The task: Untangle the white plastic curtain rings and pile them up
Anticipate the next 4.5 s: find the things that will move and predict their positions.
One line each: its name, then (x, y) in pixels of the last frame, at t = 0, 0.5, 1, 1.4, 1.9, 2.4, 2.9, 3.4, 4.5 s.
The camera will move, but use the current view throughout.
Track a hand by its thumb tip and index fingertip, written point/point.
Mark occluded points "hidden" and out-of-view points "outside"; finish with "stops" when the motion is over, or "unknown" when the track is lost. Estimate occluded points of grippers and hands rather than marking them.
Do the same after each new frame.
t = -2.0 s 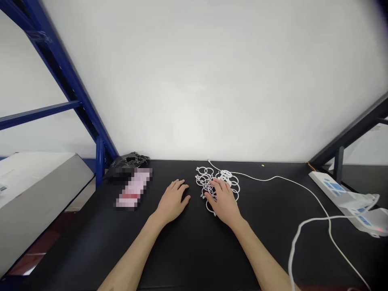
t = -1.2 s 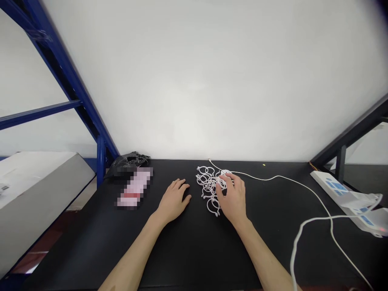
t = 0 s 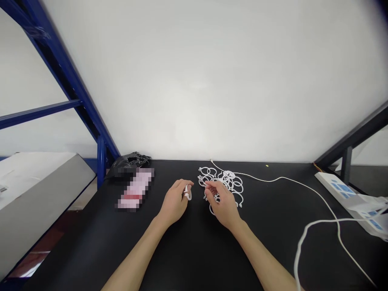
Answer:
white plastic curtain ring: (189, 192) (196, 200) (196, 193) (193, 192) (194, 192) (194, 192) (178, 187) (163, 182) (163, 182)
white plastic curtain ring: hidden hidden hidden hidden hidden hidden hidden (207, 192) (195, 194)
left hand: (187, 187)/(194, 185) (190, 195)/(197, 193) (198, 203)/(202, 184) (195, 197)/(199, 183) (196, 199)/(199, 183) (195, 197)/(197, 184) (179, 182)/(178, 171) (186, 188)/(189, 181) (196, 201)/(200, 186)
right hand: (208, 191)/(205, 184) (198, 203)/(191, 198) (203, 193)/(200, 191) (202, 194)/(197, 190) (204, 193)/(200, 190) (205, 192)/(201, 186) (210, 191)/(210, 189) (209, 190)/(205, 187) (202, 195)/(200, 188)

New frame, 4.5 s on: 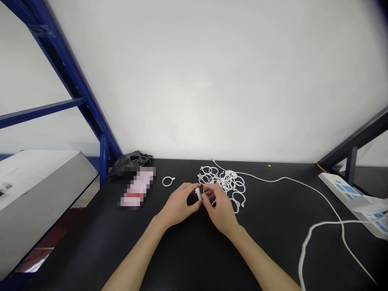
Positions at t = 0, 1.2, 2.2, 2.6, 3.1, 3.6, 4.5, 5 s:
white plastic curtain ring: (198, 194) (173, 178) stops
white plastic curtain ring: hidden hidden (198, 191) (199, 189) (200, 190) (197, 188) (172, 185) (172, 185)
left hand: (198, 201)/(202, 186) (176, 182)/(174, 168) (202, 193)/(205, 187) (196, 189)/(198, 185) (196, 189)/(199, 186) (193, 185)/(196, 182) (198, 202)/(202, 185) (201, 208)/(204, 191)
right hand: (205, 195)/(203, 188) (209, 190)/(214, 185) (203, 198)/(198, 200) (204, 196)/(201, 194) (206, 195)/(205, 193) (206, 194)/(207, 183) (205, 197)/(202, 196) (204, 196)/(204, 198)

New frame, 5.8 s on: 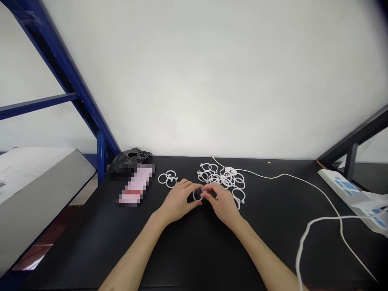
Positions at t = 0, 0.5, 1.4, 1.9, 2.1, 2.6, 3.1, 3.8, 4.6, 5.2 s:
white plastic curtain ring: (198, 194) (173, 176) (171, 177) (171, 177) hidden hidden hidden hidden hidden hidden
white plastic curtain ring: hidden hidden (199, 195) (198, 190) (181, 175) hidden hidden hidden hidden hidden
white plastic curtain ring: hidden hidden hidden hidden hidden hidden (209, 185) (202, 187) (184, 175) hidden
left hand: (200, 201)/(203, 188) (182, 182)/(182, 172) (203, 199)/(206, 188) (199, 195)/(203, 182) (183, 180)/(184, 165) (182, 180)/(183, 171) (193, 188)/(196, 176) (199, 192)/(203, 192) (186, 181)/(188, 179) (193, 188)/(196, 182)
right hand: (203, 192)/(202, 189) (208, 186)/(203, 184) (202, 192)/(201, 192) (202, 191)/(202, 185) (206, 189)/(209, 182) (211, 190)/(211, 186) (211, 188)/(206, 186) (208, 187)/(206, 182) (205, 190)/(206, 185) (208, 189)/(207, 191)

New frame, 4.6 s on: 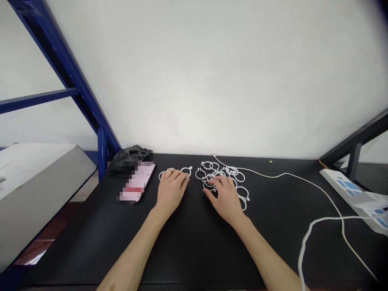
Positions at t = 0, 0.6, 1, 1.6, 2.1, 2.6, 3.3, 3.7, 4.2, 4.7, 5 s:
white plastic curtain ring: hidden (208, 183) (202, 184) (202, 190) (201, 189) (193, 183) (182, 176) (182, 176) (182, 176) hidden hidden
white plastic curtain ring: hidden hidden hidden hidden hidden (208, 183) (198, 182) (199, 185) (202, 188) (183, 180) hidden
left hand: (188, 178)/(189, 177) (194, 185)/(198, 180) (203, 195)/(204, 175) (201, 197)/(208, 182) (200, 193)/(206, 179) (189, 181)/(190, 168) (196, 181)/(198, 176) (200, 185)/(201, 178) (206, 195)/(206, 181) (187, 179)/(185, 166) (194, 182)/(193, 171)
right hand: (207, 188)/(208, 182) (209, 187)/(209, 188) (205, 190)/(203, 192) (205, 191)/(205, 193) (204, 191)/(205, 182) (209, 187)/(209, 188) (207, 188)/(203, 186) (208, 188)/(206, 184) (212, 185)/(209, 188) (207, 188)/(208, 185) (210, 183)/(207, 183)

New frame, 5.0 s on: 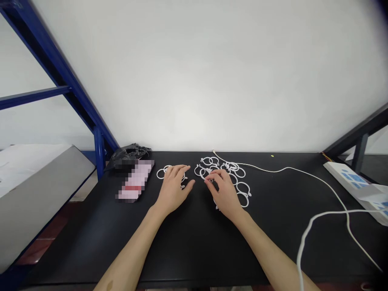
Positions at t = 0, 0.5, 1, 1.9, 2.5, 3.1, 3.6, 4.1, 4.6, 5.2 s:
white plastic curtain ring: (206, 175) (200, 179) (198, 184) (200, 188) (184, 180) hidden hidden hidden hidden hidden
white plastic curtain ring: hidden hidden hidden hidden hidden (202, 181) (199, 186) (200, 189) (186, 184) hidden
left hand: (192, 179)/(191, 168) (198, 186)/(198, 171) (201, 193)/(203, 176) (203, 192)/(205, 181) (187, 178)/(190, 168) (202, 189)/(201, 172) (202, 193)/(201, 179) (202, 196)/(202, 182) (184, 178)/(181, 163) (201, 189)/(199, 173)
right hand: (208, 180)/(206, 179) (209, 181)/(203, 175) (207, 183)/(200, 181) (208, 181)/(203, 183) (208, 182)/(210, 183) (205, 183)/(207, 183) (205, 182)/(202, 182) (207, 183)/(203, 188) (209, 180)/(210, 179) (202, 188)/(200, 191)

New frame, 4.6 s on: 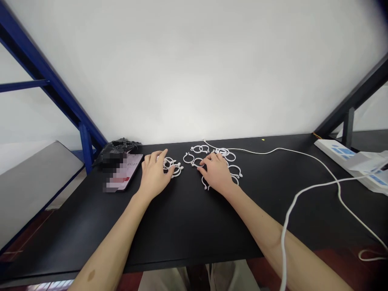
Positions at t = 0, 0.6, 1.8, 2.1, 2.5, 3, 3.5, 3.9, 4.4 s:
white plastic curtain ring: hidden (184, 164) (173, 168) hidden hidden hidden hidden hidden hidden
white plastic curtain ring: hidden hidden (203, 179) (196, 167) (191, 169) (187, 172) (186, 171) hidden hidden
white plastic curtain ring: (189, 158) (189, 158) (189, 158) (189, 158) (189, 158) (189, 158) (189, 158) (189, 158) (191, 168)
left hand: (173, 164)/(169, 150) (189, 172)/(187, 157) (174, 165)/(173, 152) (186, 174)/(191, 158) (194, 176)/(193, 162) (191, 176)/(190, 165) (191, 174)/(189, 165) (186, 168)/(187, 157) (185, 171)/(191, 174)
right hand: (200, 166)/(201, 165) (188, 169)/(186, 172) (203, 175)/(202, 177) (196, 162)/(196, 164) (191, 167)/(192, 173) (190, 167)/(186, 167) (190, 165)/(189, 164) (194, 167)/(194, 166) (197, 170)/(196, 170)

